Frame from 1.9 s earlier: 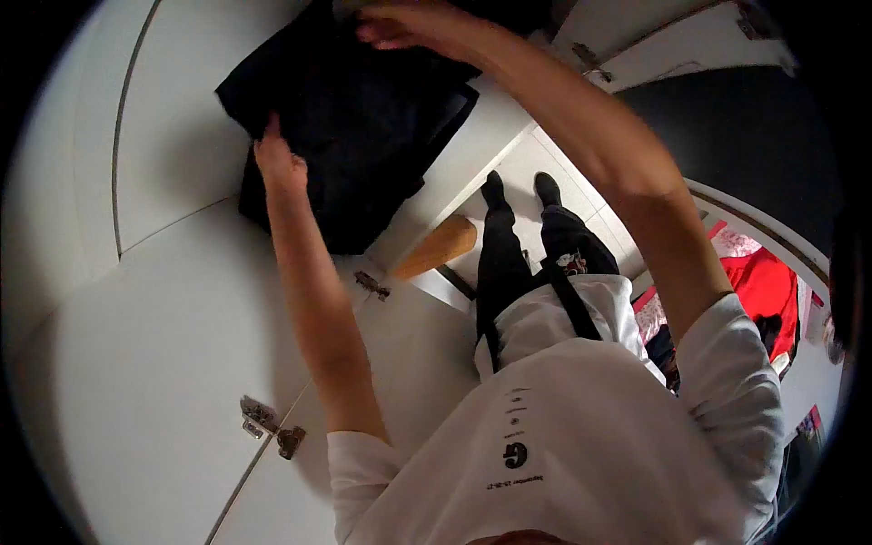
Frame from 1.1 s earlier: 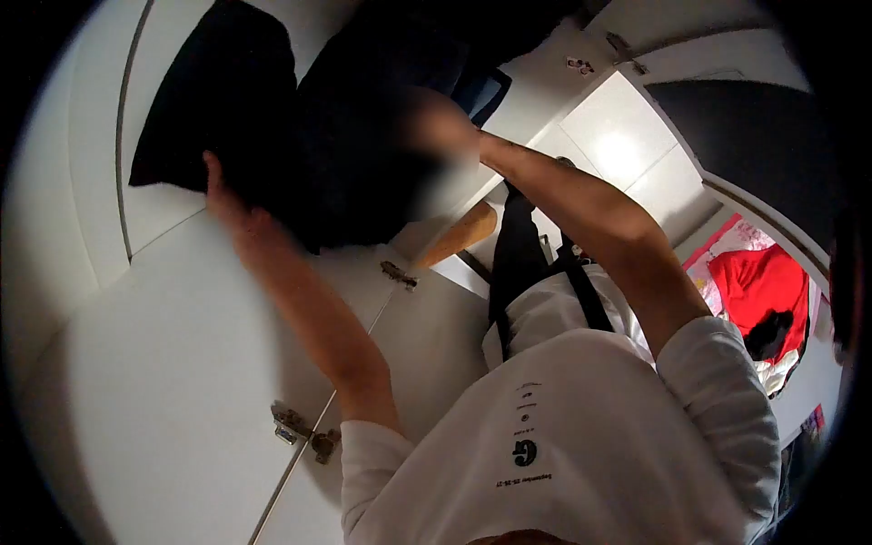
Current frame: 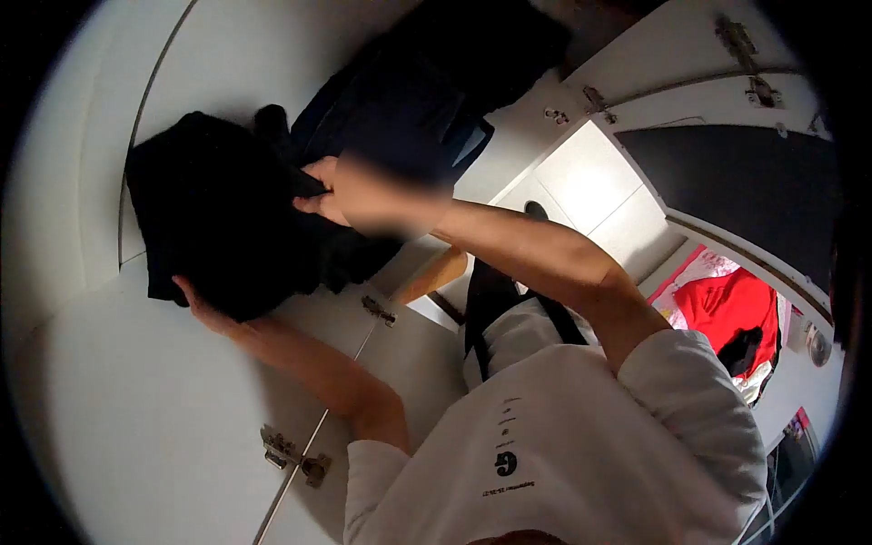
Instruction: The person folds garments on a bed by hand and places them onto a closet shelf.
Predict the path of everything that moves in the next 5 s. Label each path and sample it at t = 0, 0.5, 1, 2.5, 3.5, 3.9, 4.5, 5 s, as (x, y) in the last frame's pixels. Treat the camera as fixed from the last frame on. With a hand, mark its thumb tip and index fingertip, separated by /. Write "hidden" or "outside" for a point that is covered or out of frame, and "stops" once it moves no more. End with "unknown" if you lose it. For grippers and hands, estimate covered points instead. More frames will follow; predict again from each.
folded black garment: (225, 211) (233, 194) (245, 189) (229, 225) (364, 160) (352, 163) (372, 148) (364, 140)
left hand: (174, 272)/(195, 246) (192, 248)/(214, 228) (205, 236)/(224, 213) (195, 288)/(201, 261) (287, 224)/(267, 242) (268, 237)/(249, 243) (327, 168)/(308, 154) (398, 152)/(379, 128)
right hand: (293, 206)/(310, 167) (459, 31)/(468, 26) (515, 38)/(522, 32) (428, 99)/(432, 84) (434, 72)/(439, 75) (415, 80)/(426, 70) (392, 98)/(386, 68) (572, 221)/(577, 203)

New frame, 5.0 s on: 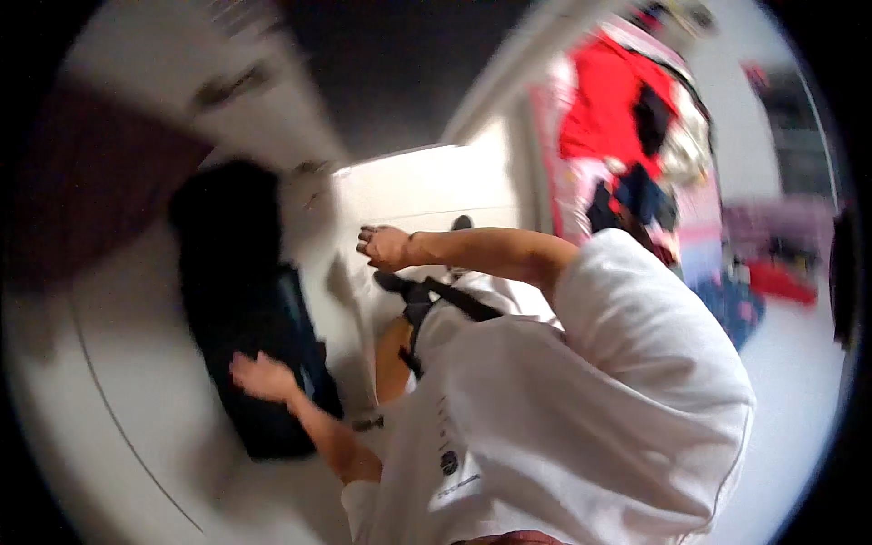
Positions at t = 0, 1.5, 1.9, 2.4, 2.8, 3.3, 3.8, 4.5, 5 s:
folded black garment: (248, 357) hidden hidden hidden (257, 374) stops
blue long-sleeved shirt: (646, 195) (688, 179) (684, 186) (739, 136) (733, 109) (749, 195) (745, 243) (757, 141) (752, 148)
left hand: (256, 356)/(236, 356) (612, 138)/(613, 132) (628, 148)/(627, 143) (664, 125)/(655, 137) (612, 90)/(620, 98) (583, 228)/(545, 222) (580, 263)/(539, 254) (607, 143)/(586, 139) (570, 100)/(567, 104)
right hand: (372, 264)/(363, 249) (646, 198)/(660, 208) (668, 205)/(667, 210) (727, 164)/(718, 155) (670, 116)/(650, 111) (600, 158)/(584, 142) (589, 150)/(581, 141) (605, 158)/(592, 151) (662, 106)/(654, 115)

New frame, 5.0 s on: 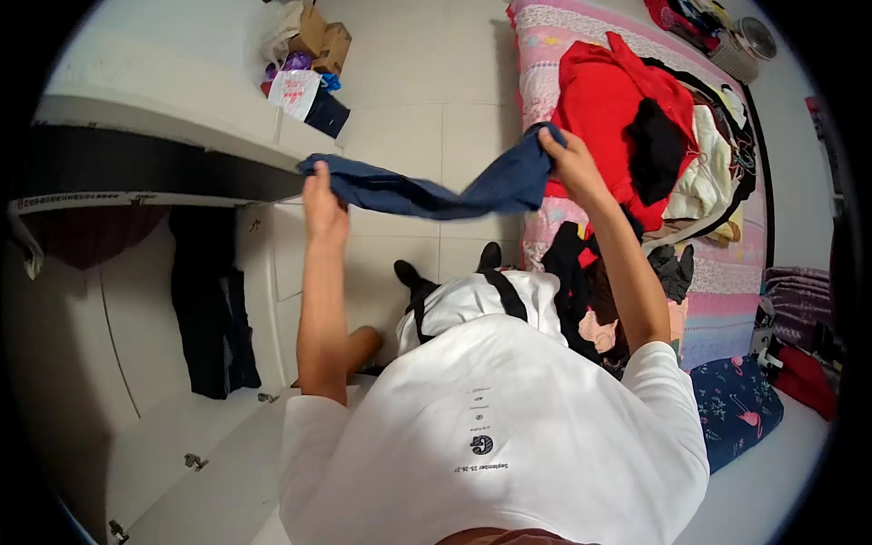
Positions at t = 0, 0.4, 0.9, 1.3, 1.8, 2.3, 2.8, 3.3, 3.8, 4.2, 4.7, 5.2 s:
blue long-sleeved shirt: (433, 199) (478, 108) (441, 114) (476, 102) (514, 79) (480, 47) (549, 8) (613, 98) (641, 107) (664, 115) (655, 131) (653, 130)
left hand: (317, 163)/(331, 163) (325, 95)/(345, 87) (457, 7)/(465, 12) (490, 6)/outside (461, 125)/(462, 111) outside outside outside outside/(643, 0) (694, 67)/(698, 62) (638, 120)/(638, 121) (613, 121)/(610, 124)
right hand: (542, 127)/(533, 143) (629, 73)/(616, 86) (553, 117)/(584, 58) (499, 8)/outside outside (664, 40)/(667, 33) (752, 86)/(765, 86) (710, 185)/(713, 178) (704, 172)/(701, 179) (713, 174)/(718, 179) (623, 205)/(619, 207) (628, 192)/(621, 198)

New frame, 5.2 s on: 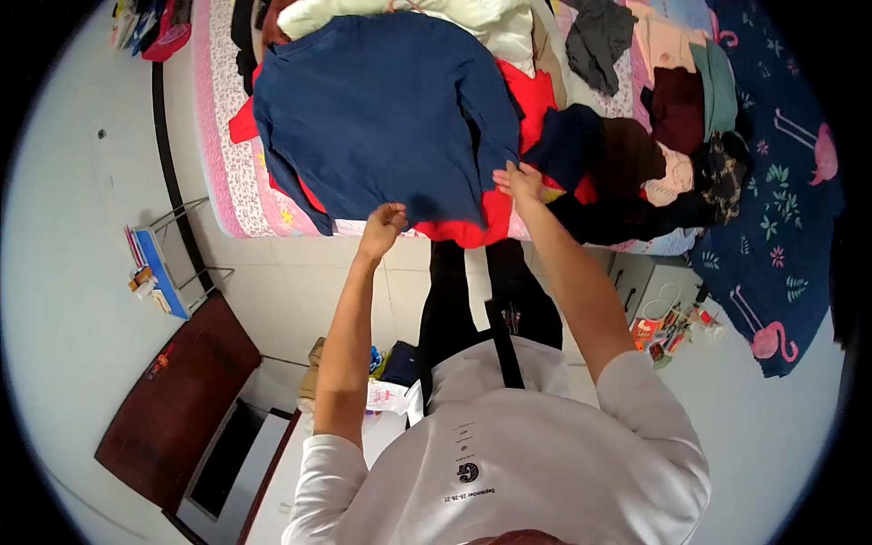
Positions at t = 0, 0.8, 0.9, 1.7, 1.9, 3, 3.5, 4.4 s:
blue long-sleeved shirt: (381, 116) (336, 132) (340, 130) (327, 127) (341, 122) (323, 128) (320, 131) (282, 140)
left hand: (403, 215)/(405, 209) (283, 152)/(282, 144) (275, 168)/(270, 161) (294, 92)/(288, 88) (290, 98)/(285, 99) (271, 95)/(270, 93) (283, 185)/(273, 185) (247, 172)/(256, 175)
right hand: (506, 162)/(512, 163) (372, 135)/(365, 129) (371, 128)/(366, 120) (396, 64)/(394, 42) (457, 68)/(460, 50) (457, 93)/(453, 82) (453, 97)/(439, 74) (266, 212)/(271, 188)

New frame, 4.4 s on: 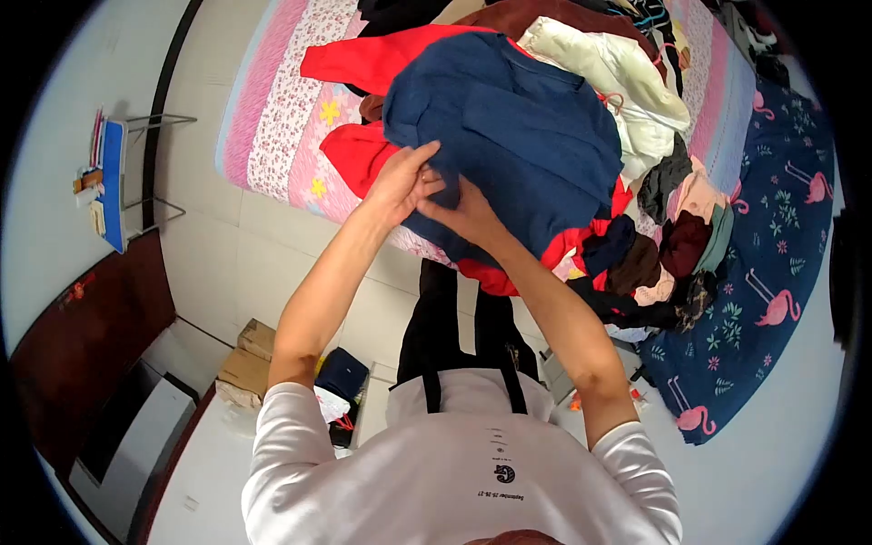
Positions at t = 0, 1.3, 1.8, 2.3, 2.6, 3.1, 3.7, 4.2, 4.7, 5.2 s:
blue long-sleeved shirt: (507, 147) (505, 154) (507, 157) (512, 155) (513, 156) (508, 161) (506, 155) (502, 152) (510, 154) (493, 159)
left hand: (432, 143)/(435, 154) (416, 90)/(409, 104) (424, 97)/(413, 102) (422, 47)/(422, 52) (461, 100)/(462, 89) (431, 131)/(429, 97) (437, 141)/(422, 136) (393, 132)/(395, 128) (453, 72)/(438, 57) (389, 187)/(384, 176)
right hand: (425, 203)/(432, 176) (543, 244)/(551, 233) (511, 283)/(515, 273) (622, 202)/(622, 198) (631, 168)/(629, 166) (616, 178)/(630, 172) (595, 128)/(612, 107) (607, 104)/(610, 95) (632, 137)/(637, 136) (542, 278)/(542, 268)

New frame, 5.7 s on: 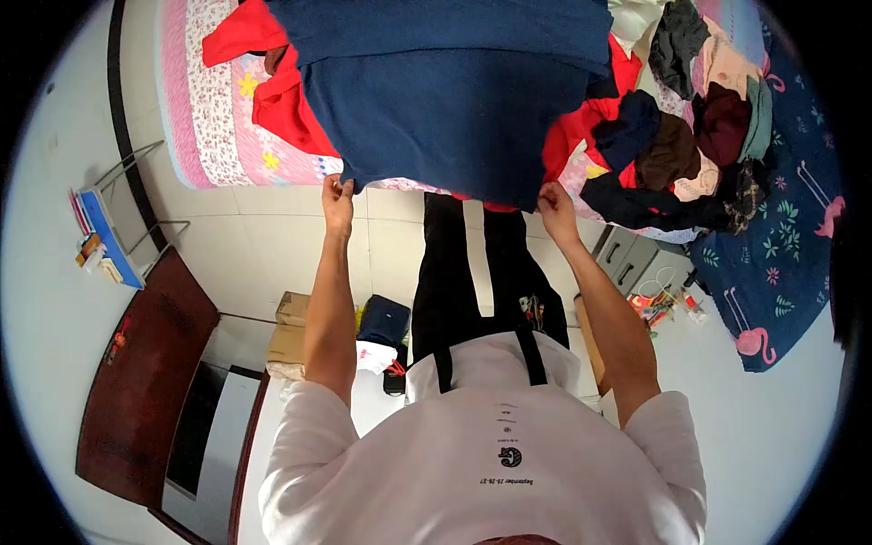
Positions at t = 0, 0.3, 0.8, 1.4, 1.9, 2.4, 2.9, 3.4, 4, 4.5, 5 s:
blue long-sleeved shirt: (447, 82) (443, 89) (446, 16) (457, 16) (456, 16) (445, 25) (437, 38) (431, 36) (409, 31) (364, 130) (354, 285)
left hand: (351, 179)/(346, 176) (355, 214)/(342, 202) (216, 85)/(228, 69) (316, 27)/(299, 28) (312, 24)/(309, 21) (339, 70)/(318, 49) (305, 71)/(305, 68) (294, 66)/(294, 64) (308, 33)/(323, 24) (316, 146)/(350, 127) (321, 434)/(313, 399)
right hand: (537, 200)/(537, 198) (562, 216)/(559, 190) (667, 72)/(655, 69) (591, 59)/(599, 61) (594, 41)/(590, 42) (570, 76)/(576, 81) (564, 101)/(547, 105) (573, 59)/(568, 64) (482, 26)/(520, 20) (348, 209)/(347, 181) (546, 316)/(454, 311)

